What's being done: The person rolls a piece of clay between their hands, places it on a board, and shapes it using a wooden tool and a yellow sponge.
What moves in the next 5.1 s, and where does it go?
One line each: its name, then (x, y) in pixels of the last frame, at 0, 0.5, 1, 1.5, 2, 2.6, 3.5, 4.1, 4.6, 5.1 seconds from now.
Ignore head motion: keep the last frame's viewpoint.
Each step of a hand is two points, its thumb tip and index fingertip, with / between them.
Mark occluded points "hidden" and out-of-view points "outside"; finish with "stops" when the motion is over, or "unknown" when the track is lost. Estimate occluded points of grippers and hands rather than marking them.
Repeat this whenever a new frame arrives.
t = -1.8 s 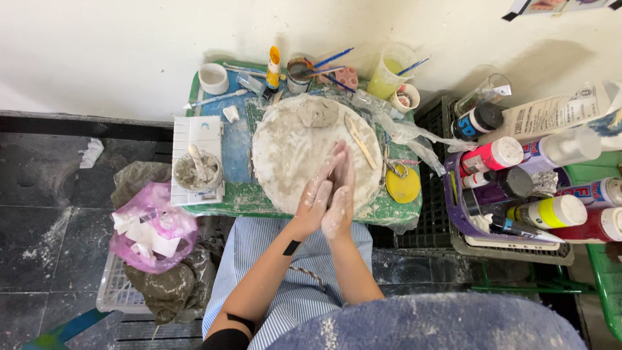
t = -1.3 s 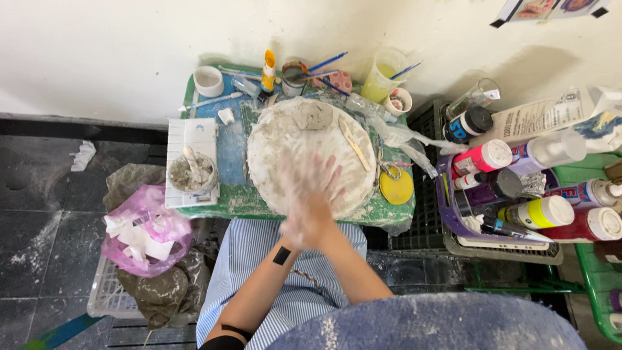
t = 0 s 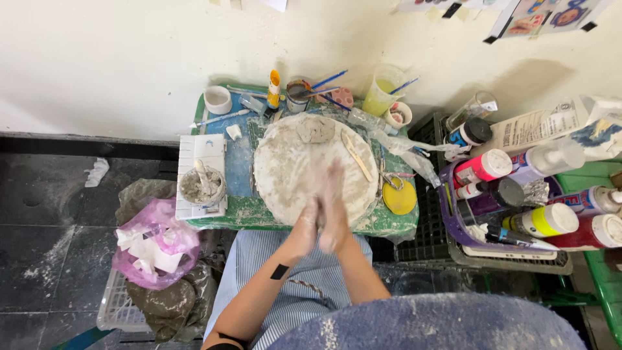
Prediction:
left hand: (310, 197)/(327, 179) (297, 199)/(313, 169) (268, 189)/(304, 158) (301, 198)/(311, 159) (301, 184)/(321, 158) (314, 202)/(312, 167) (277, 181)/(320, 154) (255, 192)/(298, 149) (304, 189)/(329, 177) (291, 177)/(326, 170)
right hand: (316, 224)/(327, 165) (323, 230)/(317, 163) (309, 251)/(328, 181) (287, 295)/(308, 200) (319, 265)/(334, 181) (317, 216)/(334, 162) (317, 212)/(331, 156) (272, 270)/(260, 234) (297, 243)/(308, 193) (322, 204)/(330, 168)

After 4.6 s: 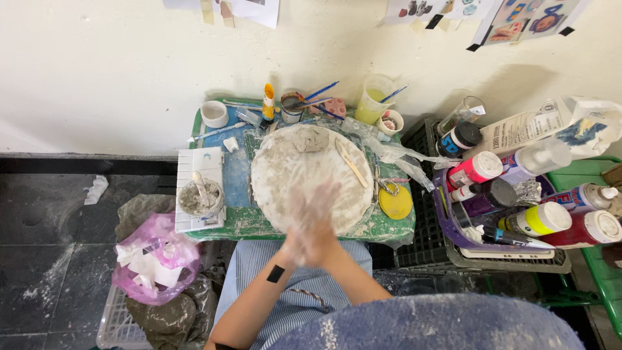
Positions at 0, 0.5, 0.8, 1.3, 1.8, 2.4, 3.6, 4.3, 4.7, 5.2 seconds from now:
small grey clay ball: hidden (300, 215) (299, 218) (301, 218) (295, 216) (297, 217) hidden (292, 228) (318, 217) (324, 222)
left hand: (295, 194)/(321, 180) (283, 183)/(317, 174) (283, 185)/(317, 173) (284, 188)/(316, 174) (280, 187)/(305, 171) (275, 194)/(296, 173) (283, 204)/(315, 182) (260, 187)/(309, 169) (308, 206)/(326, 212) (321, 232)/(326, 218)
right hand: (289, 246)/(296, 196) (313, 207)/(319, 172) (300, 229)/(304, 205) (298, 232)/(302, 204) (293, 230)/(296, 202) (294, 230)/(300, 194) (285, 229)/(277, 191) (293, 242)/(301, 206) (303, 228)/(319, 202) (306, 231)/(312, 205)

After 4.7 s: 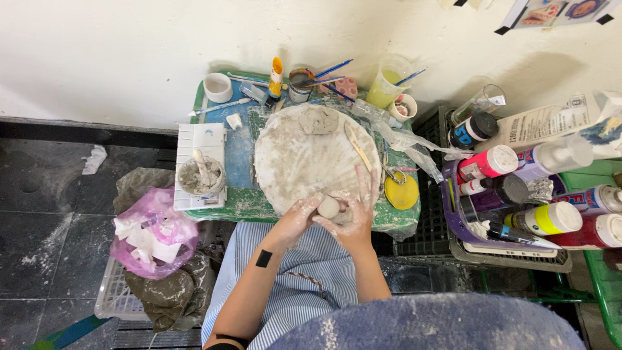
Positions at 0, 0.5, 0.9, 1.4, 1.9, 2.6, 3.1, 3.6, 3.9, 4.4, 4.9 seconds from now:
small grey clay ball: (328, 206) (335, 212) (343, 213) (362, 193) (381, 174) (305, 198) (303, 205) (308, 217) (310, 225) (312, 217) (314, 224)
left hand: (319, 194)/(335, 202) (331, 222)/(336, 208) (331, 226)/(331, 197) (356, 275)/(366, 214) (343, 222)/(348, 201) (288, 171)/(318, 159) (288, 179)/(312, 163) (290, 186)/(324, 170) (286, 194)/(323, 177) (285, 185)/(322, 166) (301, 186)/(340, 182)
right hand: (313, 217)/(331, 191) (316, 220)/(324, 194) (315, 207)/(329, 203) (372, 159)/(346, 159) (362, 164)/(365, 164) (296, 211)/(308, 177) (309, 223)/(321, 185) (312, 235)/(318, 207) (309, 240)/(315, 212) (307, 234)/(326, 204) (337, 214)/(342, 176)

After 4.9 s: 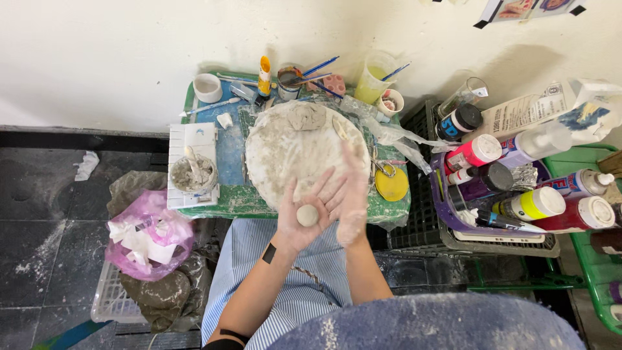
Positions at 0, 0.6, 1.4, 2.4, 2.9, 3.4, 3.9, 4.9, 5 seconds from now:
small grey clay ball: (307, 215) (310, 215) (304, 212) (332, 210) (331, 214) (331, 214) (329, 208) (337, 211) (333, 207)
left hand: (293, 179)/(330, 173) (291, 178)/(330, 177) (281, 177)/(323, 166) (323, 220)/(326, 202) (319, 217)/(325, 203) (326, 226)/(329, 205) (328, 223)/(326, 199) stops
right hand: (328, 203)/(332, 167) (299, 210)/(298, 200) (289, 230)/(310, 194) (305, 211)/(317, 197) (305, 214)/(316, 206) (302, 215)/(321, 196) (307, 220)/(322, 184) (313, 201)/(327, 201) (307, 205)/(323, 194)

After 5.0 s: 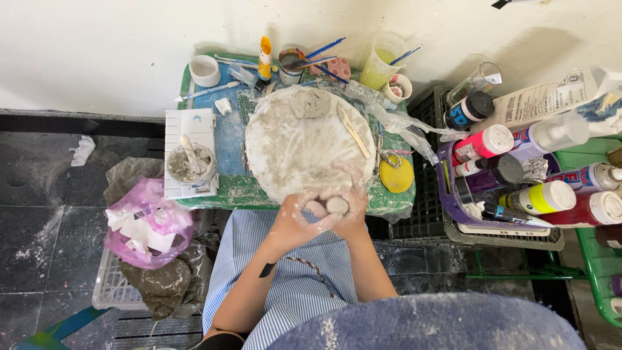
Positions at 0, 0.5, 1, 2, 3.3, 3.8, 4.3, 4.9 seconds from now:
small grey clay ball: (337, 205) (340, 208) (331, 207) (301, 216) (297, 217) (313, 204) (304, 207) (301, 206)
left hand: (336, 220)/(330, 197) (340, 222)/(336, 203) (337, 221)/(330, 183) (279, 171)/(329, 158) (270, 174)/(323, 158) (283, 176)/(325, 170) (276, 168)/(321, 154) (259, 176)/(305, 157)
right hand: (310, 203)/(327, 192) (314, 198)/(329, 194) (309, 198)/(323, 197) (283, 231)/(291, 183) (316, 224)/(314, 192) (301, 214)/(311, 190) (301, 230)/(317, 188) (320, 208)/(318, 193)

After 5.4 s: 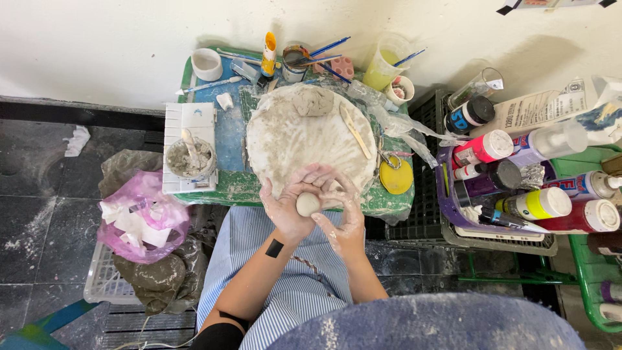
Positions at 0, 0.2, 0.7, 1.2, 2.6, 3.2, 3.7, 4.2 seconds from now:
small grey clay ball: (308, 204) (309, 205) (317, 202) (315, 205) (331, 196) (331, 168) hidden hidden
left hand: (262, 178)/(317, 166) (262, 178)/(317, 162) (282, 168)/(327, 150) (283, 170)/(318, 146) (330, 211)/(326, 186) (305, 202)/(295, 170) stops
right hand: (314, 215)/(323, 195) (307, 221)/(316, 193) (309, 221)/(319, 184) (306, 226)/(311, 185) (335, 200)/(328, 184) (316, 168)/(326, 151) (321, 161)/(320, 143) (312, 174)/(315, 155)

